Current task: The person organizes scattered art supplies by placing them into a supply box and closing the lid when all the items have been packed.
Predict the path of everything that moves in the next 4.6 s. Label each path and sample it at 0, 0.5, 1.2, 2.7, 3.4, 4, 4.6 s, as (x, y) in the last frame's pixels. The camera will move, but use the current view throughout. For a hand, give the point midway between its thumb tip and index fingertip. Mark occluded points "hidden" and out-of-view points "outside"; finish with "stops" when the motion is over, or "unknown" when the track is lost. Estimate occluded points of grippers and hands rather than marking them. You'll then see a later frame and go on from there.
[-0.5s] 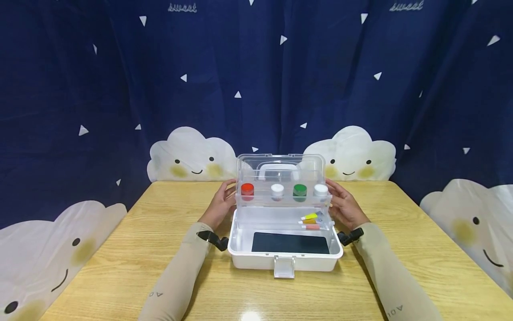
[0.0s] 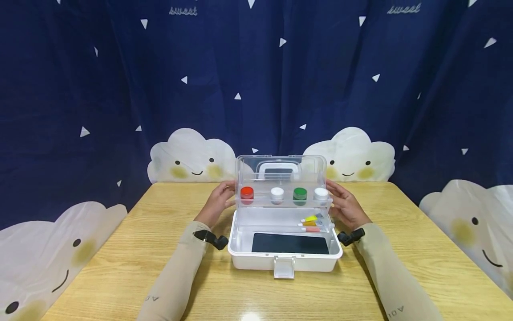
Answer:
left hand: (238, 187) (237, 176) (237, 174) (240, 180) stops
right hand: (328, 186) (333, 171) (335, 169) (328, 179) stops

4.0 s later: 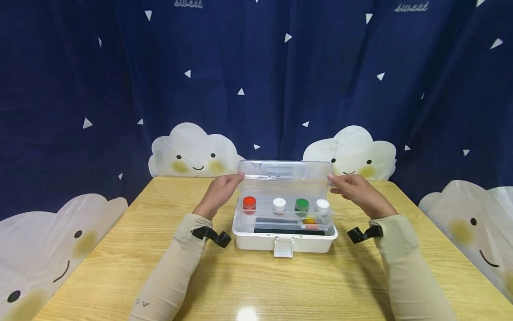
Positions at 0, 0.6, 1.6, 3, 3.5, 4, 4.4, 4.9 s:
left hand: (245, 175) (246, 176) (248, 185) (248, 194) (249, 195) (249, 197) stops
right hand: (330, 181) (329, 181) (329, 183) (329, 196) (328, 197) (327, 200) stops

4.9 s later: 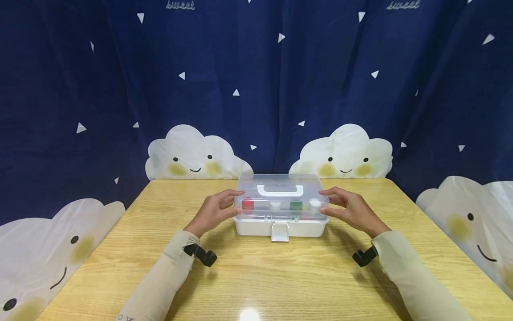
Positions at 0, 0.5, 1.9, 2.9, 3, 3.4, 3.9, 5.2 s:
left hand: (245, 202) (245, 202) (244, 202) (257, 203) (263, 205) (278, 214) (275, 215) (279, 202)
right hand: (323, 202) (323, 202) (324, 202) (311, 206) (307, 207) (292, 212) (292, 216) (288, 204)

